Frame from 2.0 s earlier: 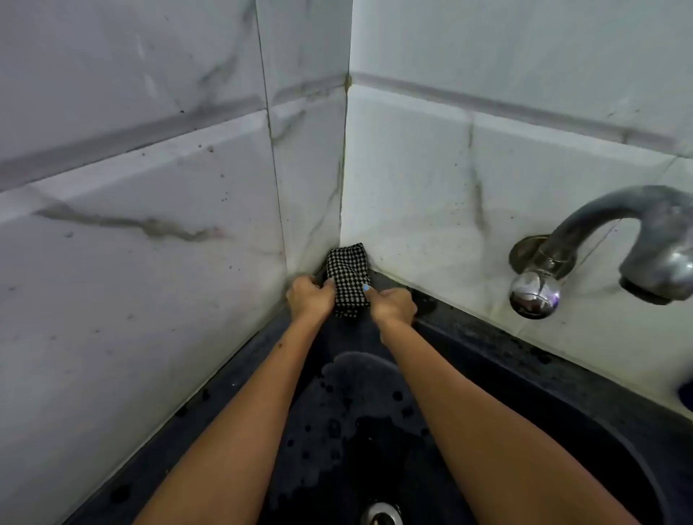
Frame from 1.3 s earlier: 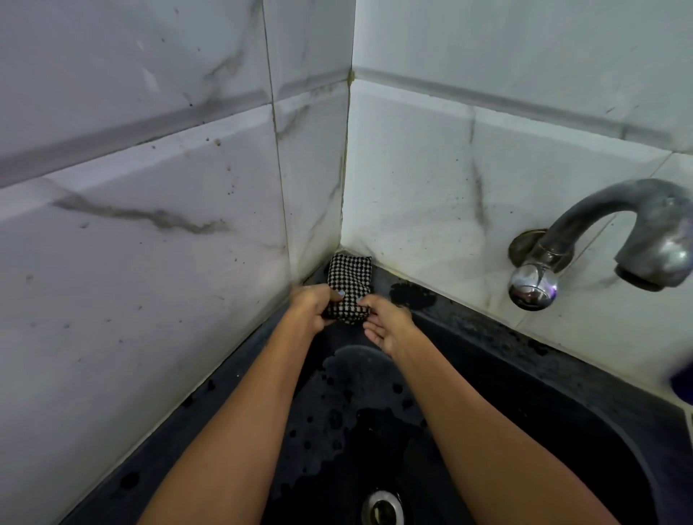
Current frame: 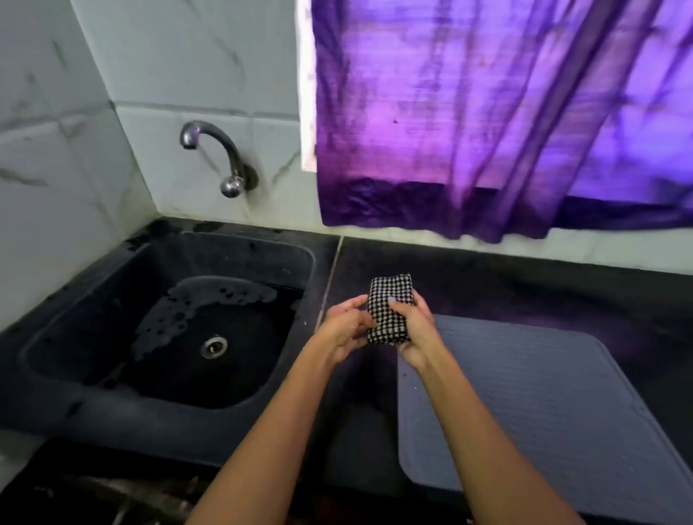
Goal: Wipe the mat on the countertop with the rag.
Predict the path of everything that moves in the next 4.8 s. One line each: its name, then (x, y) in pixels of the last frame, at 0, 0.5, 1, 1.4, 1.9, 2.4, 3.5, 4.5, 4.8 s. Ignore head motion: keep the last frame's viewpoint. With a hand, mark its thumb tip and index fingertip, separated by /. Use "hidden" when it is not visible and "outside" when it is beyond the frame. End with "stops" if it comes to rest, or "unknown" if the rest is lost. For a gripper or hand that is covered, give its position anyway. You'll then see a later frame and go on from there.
black and white checkered rag: (390, 307) (467, 332) (417, 360) (439, 344) (426, 345) (422, 344) (480, 311) (477, 332) (533, 321)
left hand: (374, 326)/(374, 298) (390, 365)/(387, 341) (399, 372)/(396, 343) (404, 374)/(396, 341) (403, 368)/(394, 334) stops
right hand: (387, 302)/(396, 286) (461, 344)/(473, 315) (410, 378)/(414, 351) (442, 343)/(439, 325) (434, 355)/(422, 336) (419, 375)/(415, 336) (487, 320)/(479, 305) (488, 352)/(484, 320) (532, 320)/(530, 311)

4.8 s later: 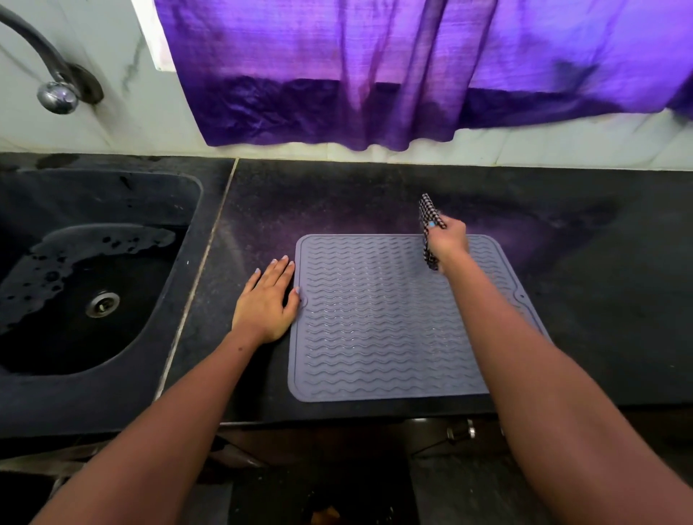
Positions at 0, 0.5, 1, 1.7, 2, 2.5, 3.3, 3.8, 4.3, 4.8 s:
black and white checkered rag: (431, 228) (403, 242) (426, 247) (453, 247) (455, 243) (474, 249) (490, 272) (493, 304) (514, 324) (527, 330)
left hand: (296, 289)/(290, 261) (297, 289)/(289, 262) (297, 288)/(289, 263) (298, 289)/(289, 263) (299, 289)/(289, 263) (298, 289)/(288, 263) (299, 289)/(288, 264) (296, 294)/(287, 269) (299, 315)/(286, 285) (301, 315)/(287, 285)
right hand: (429, 227)/(429, 219) (413, 259)/(403, 235) (431, 271)/(427, 241) (454, 270)/(455, 241) (456, 257)/(454, 238) (458, 272)/(473, 242) (490, 287)/(484, 265) (490, 331)/(495, 294) (522, 344)/(522, 313) (530, 337)/(524, 318)

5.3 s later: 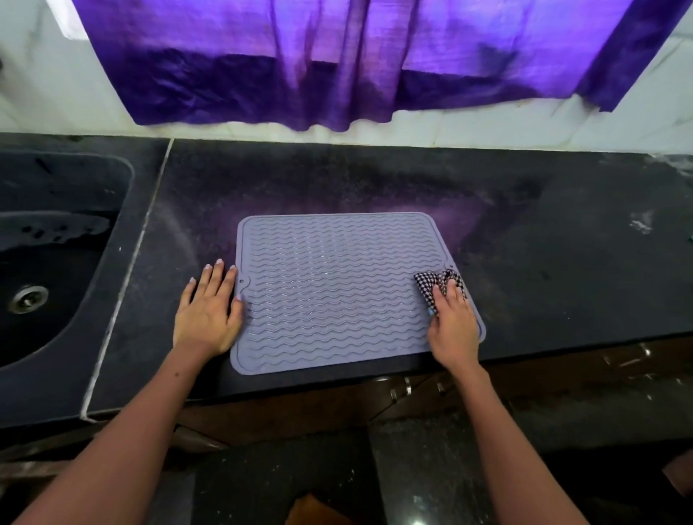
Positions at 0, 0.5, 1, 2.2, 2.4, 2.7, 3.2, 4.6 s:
black and white checkered rag: (437, 287) (454, 276) (422, 277) (318, 311) (353, 292) (297, 310) (304, 282) (284, 281)
left hand: (238, 295)/(229, 267) (246, 307)/(225, 275) (240, 304)/(227, 270) (234, 299)/(223, 271) (235, 300)/(224, 271) (235, 300)/(224, 270) (230, 300)/(223, 269) (227, 299)/(224, 267)
right hand: (437, 316)/(438, 283) (453, 292)/(458, 265) (421, 293)/(427, 270) (325, 340)/(312, 300) (351, 296)/(356, 270) (299, 348)/(293, 300) (306, 296)/(308, 266) (284, 290)/(286, 259)

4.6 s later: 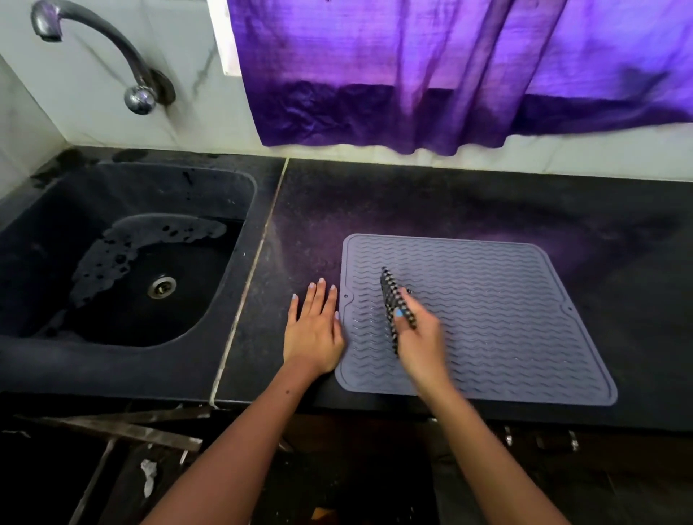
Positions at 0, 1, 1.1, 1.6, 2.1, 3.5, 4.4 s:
black and white checkered rag: (395, 304) (359, 297) (360, 293) (362, 276) (386, 245) (439, 231) (442, 268)
left hand: (337, 314)/(332, 282) (335, 295)/(336, 265) (337, 294)/(336, 265) (340, 291)/(334, 266) (341, 291)/(337, 266) (341, 291)/(336, 265) (348, 291)/(337, 264)
right hand: (395, 314)/(397, 282) (359, 327)/(355, 283) (368, 318)/(355, 282) (358, 301)/(362, 265) (393, 268)/(391, 235) (444, 250)/(443, 225) (455, 293)/(443, 258)

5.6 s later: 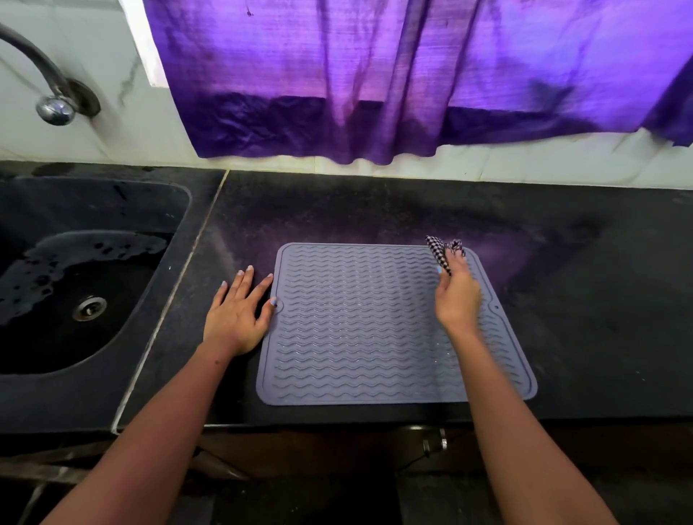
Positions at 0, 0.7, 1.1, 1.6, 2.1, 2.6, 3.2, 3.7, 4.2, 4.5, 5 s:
black and white checkered rag: (445, 254) (470, 256) (441, 281) (462, 295) (512, 288) (481, 311) (444, 311) (390, 309) (404, 306) (336, 320) (320, 318)
right hand: (445, 271)/(452, 248) (470, 276)/(477, 252) (444, 302)/(442, 273) (461, 317)/(463, 287) (514, 293)/(515, 277) (478, 326)/(476, 303) (444, 335)/(446, 301) (393, 332)/(396, 297) (406, 309)/(407, 287) (344, 344)/(339, 308) (332, 335)/(318, 305)

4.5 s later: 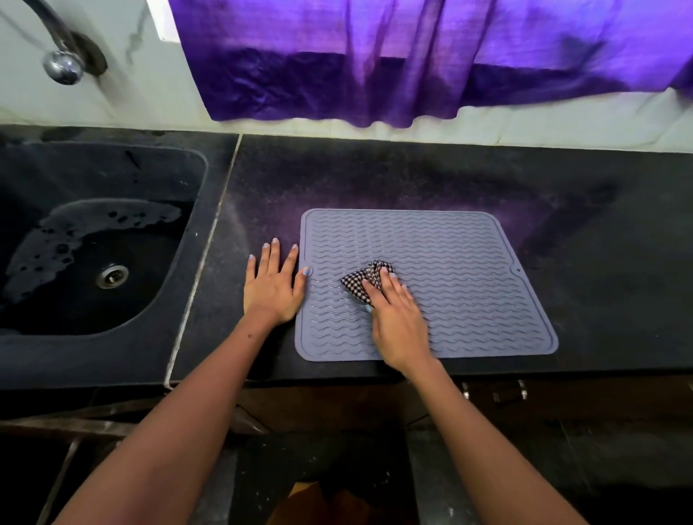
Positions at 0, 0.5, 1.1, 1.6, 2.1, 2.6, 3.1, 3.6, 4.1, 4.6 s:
black and white checkered rag: (367, 283) (354, 280) (351, 296) (314, 304) (315, 279) (333, 244) (341, 264) (359, 280) (403, 282) (446, 268)
left hand: (303, 268)/(291, 244) (297, 273)/(294, 248) (293, 278)/(293, 250) (292, 277)/(293, 250) (286, 279)/(288, 253) (300, 286)/(295, 255) (305, 283)/(295, 253) stops
right hand: (375, 306)/(369, 272) (367, 296)/(351, 269) (357, 292)/(336, 286) (329, 323)/(304, 307) (309, 308)/(305, 271) (346, 274)/(329, 230) (347, 268)/(333, 248) (371, 304)/(356, 273) (412, 305)/(404, 270) (451, 269)/(445, 250)

